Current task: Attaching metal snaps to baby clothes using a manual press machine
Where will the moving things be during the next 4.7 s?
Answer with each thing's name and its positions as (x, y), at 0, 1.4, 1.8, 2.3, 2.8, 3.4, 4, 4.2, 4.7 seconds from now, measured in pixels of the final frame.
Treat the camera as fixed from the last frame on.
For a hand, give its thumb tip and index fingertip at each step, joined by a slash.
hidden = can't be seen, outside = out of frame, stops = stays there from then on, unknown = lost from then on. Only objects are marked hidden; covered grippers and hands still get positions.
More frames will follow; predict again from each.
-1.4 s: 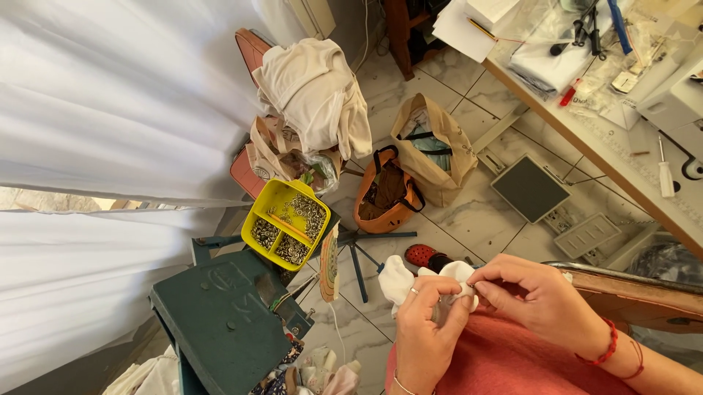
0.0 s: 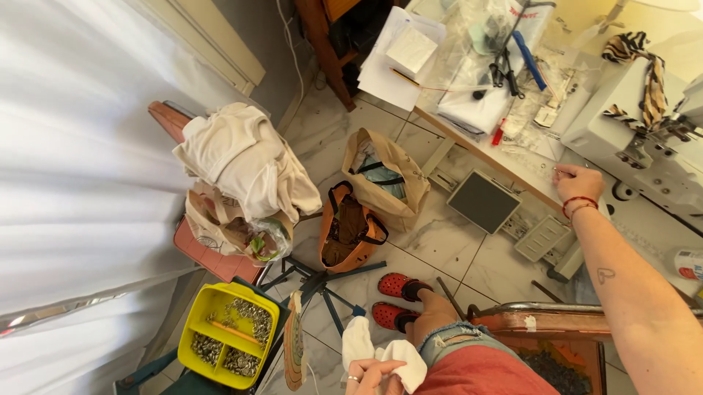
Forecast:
white baby garment: (384, 357) outside outside outside outside outside outside outside outside
left hand: (399, 366)/(402, 364) outside outside outside outside outside outside outside outside
right hand: (563, 177)/(554, 170) (217, 336)/(219, 328) (236, 361)/(236, 367) outside outside (237, 319)/(239, 313) outside outside outside

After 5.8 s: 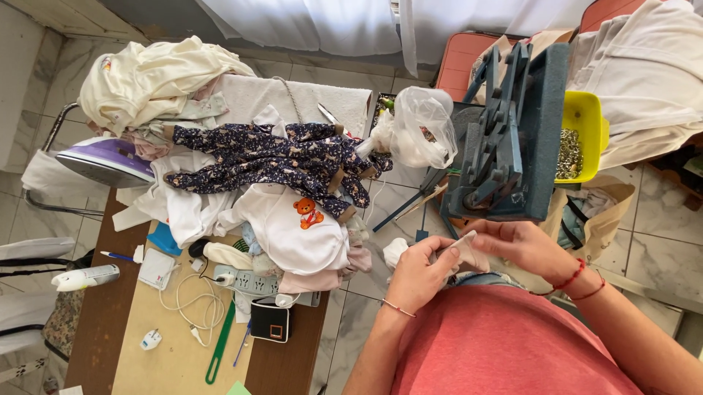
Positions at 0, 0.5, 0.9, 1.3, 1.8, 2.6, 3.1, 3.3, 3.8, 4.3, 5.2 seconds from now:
white baby garment: (458, 255) (456, 236) (452, 225) (449, 230) (447, 231) (477, 257) (465, 260) (465, 263) (463, 265) (475, 265) (476, 263)
left hand: (455, 251)/(460, 247) (451, 216)/(452, 217) (447, 208)/(445, 210) (448, 210)/(444, 212) (446, 208)/(444, 210) (481, 252)/(477, 251) (469, 258)/(465, 259) (469, 259)/(466, 260) (469, 264)/(467, 265) (478, 264)/(475, 262) (479, 263)/(476, 260)
right hand: (474, 242)/(461, 239) (492, 212)/(477, 204) (473, 212)/(478, 201) (471, 223)/(474, 209) (470, 214)/(480, 204) (537, 127)/(542, 135) (536, 117)/(537, 124) (531, 130)/(531, 129) (471, 224)/(459, 202) (531, 153)/(527, 142) (539, 137)/(541, 137)

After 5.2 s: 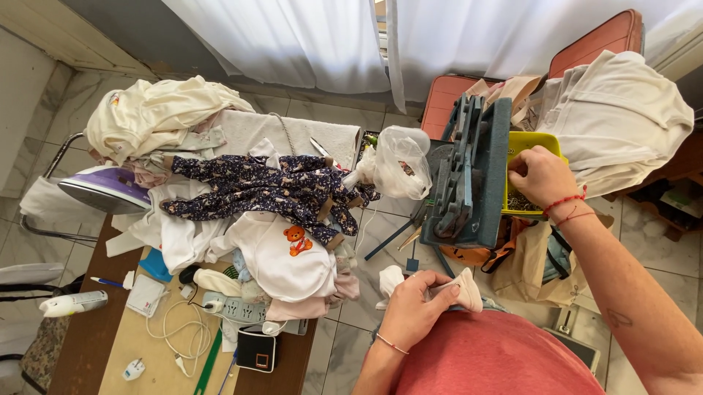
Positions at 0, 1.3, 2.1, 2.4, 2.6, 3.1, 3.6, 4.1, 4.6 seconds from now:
white baby garment: (453, 290) (447, 291) (440, 294) (452, 296) (452, 298) (457, 288) (458, 289) (431, 288) (437, 267)
left hand: (456, 289)/(454, 287) (451, 288)/(449, 286) (403, 328)/(399, 277) (413, 336)/(413, 311) (422, 322)/(421, 307) (433, 295)/(429, 292) (437, 291)/(437, 288) (425, 306)/(426, 283) (435, 260)/(434, 259)
right hand: (512, 173)/(513, 172) (452, 240)/(444, 228) (510, 288)/(503, 284) (524, 288)/(526, 292) (517, 289)/(519, 293) (516, 285)/(516, 287) (511, 290)/(501, 271) (452, 284)/(451, 289) (450, 259)/(447, 260)

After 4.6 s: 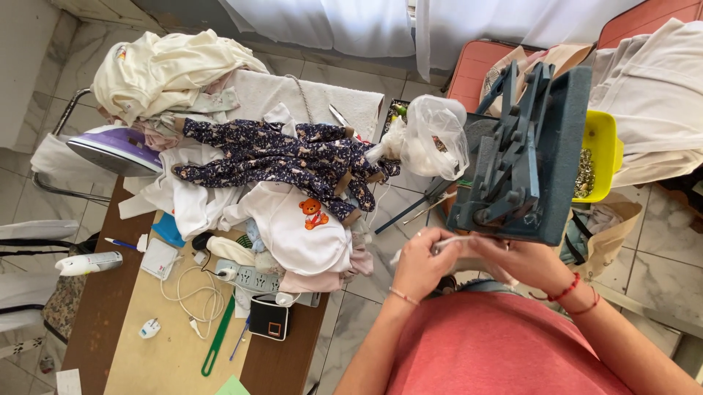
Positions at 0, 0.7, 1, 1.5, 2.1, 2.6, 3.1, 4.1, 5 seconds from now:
white baby garment: (461, 250) (449, 222) (433, 211) (434, 212) (420, 224) (411, 234) (413, 235) (426, 241) (439, 227)
left hand: (460, 244)/(458, 242) (453, 219)/(448, 217) (450, 219)/(447, 218) (451, 219)/(448, 217) (452, 243)/(450, 239) (437, 248)/(438, 248) (445, 248)/(442, 248) (449, 242)/(445, 239) (447, 216)/(441, 217)
right hand: (476, 242)/(472, 243) (475, 228)/(479, 226) (480, 222)/(478, 216) (464, 224)/(462, 225) (471, 241)/(460, 241) (481, 231)/(476, 227) (457, 214)/(458, 214) (453, 253)/(459, 236) (469, 219)/(469, 225)

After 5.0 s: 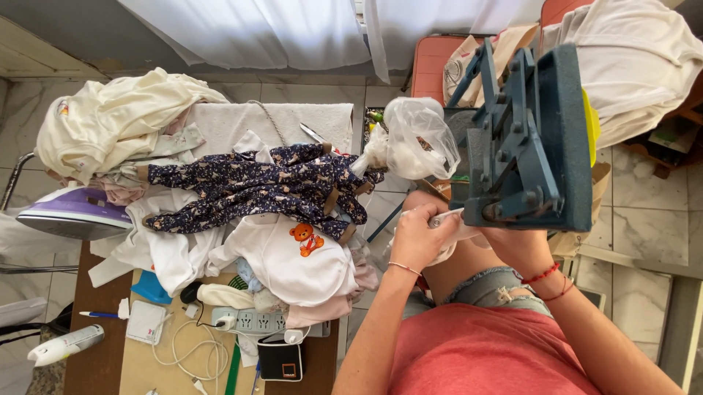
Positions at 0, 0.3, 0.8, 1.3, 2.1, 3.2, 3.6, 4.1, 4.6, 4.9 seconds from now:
white baby garment: (448, 230) (442, 226) (436, 229) (476, 263) (490, 266) (486, 287) (487, 285) (488, 280) stops
left hand: (455, 218)/(448, 220) (455, 220)/(449, 218) (453, 231)/(448, 222) (440, 260)/(440, 247) (499, 277)/(494, 261) (507, 316)/(492, 276) (506, 311)/(491, 276) stops
right hand: (477, 217)/(478, 223) (488, 217)/(485, 214) (489, 230)/(491, 220) (540, 259)/(527, 250) (522, 118)/(529, 122) (528, 138)/(524, 133) (485, 219)/(465, 199) (547, 141)/(543, 132) (554, 138)/(553, 135) (496, 200)/(488, 180)

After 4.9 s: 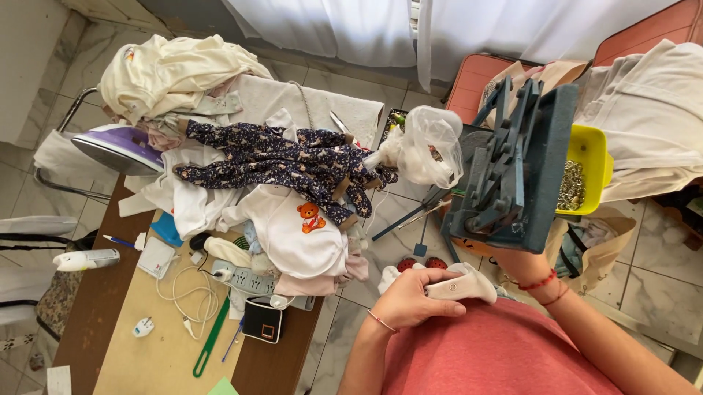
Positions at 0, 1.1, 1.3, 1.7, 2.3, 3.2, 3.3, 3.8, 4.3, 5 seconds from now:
white baby garment: (455, 285) (459, 299) (456, 297) (462, 289) (447, 235) (439, 235) (439, 228) (444, 240) (490, 263) (447, 267)
left hand: (465, 312)/(466, 281) (424, 331)/(427, 307) (434, 327)/(430, 318) (460, 291)/(454, 291) (449, 229)/(448, 230) (445, 226)/(444, 227) (442, 225)/(441, 226) (414, 269)/(411, 248) (441, 261)/(425, 266) (429, 259)/(431, 262)
right hand: (494, 221)/(489, 200) (507, 304)/(504, 297) (506, 301)/(501, 294) (497, 296)/(490, 287) (472, 271)/(467, 264) (478, 262)/(478, 250) (478, 264)/(478, 252) (506, 259)/(511, 251) (553, 248)/(543, 232) (529, 183)/(531, 179)

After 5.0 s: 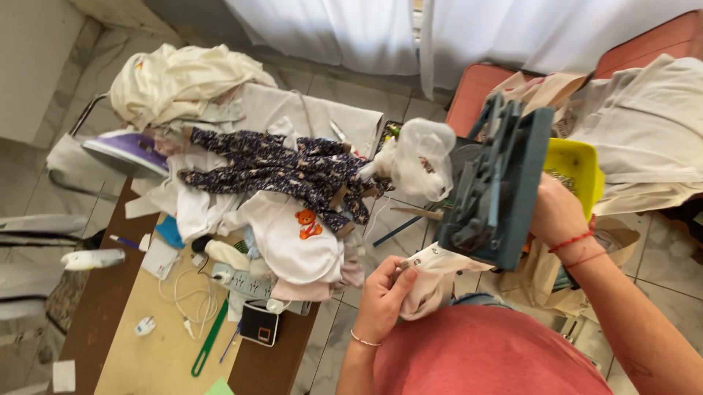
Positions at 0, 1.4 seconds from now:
right hand: (518, 197)/(521, 193) (454, 256)/(448, 234)

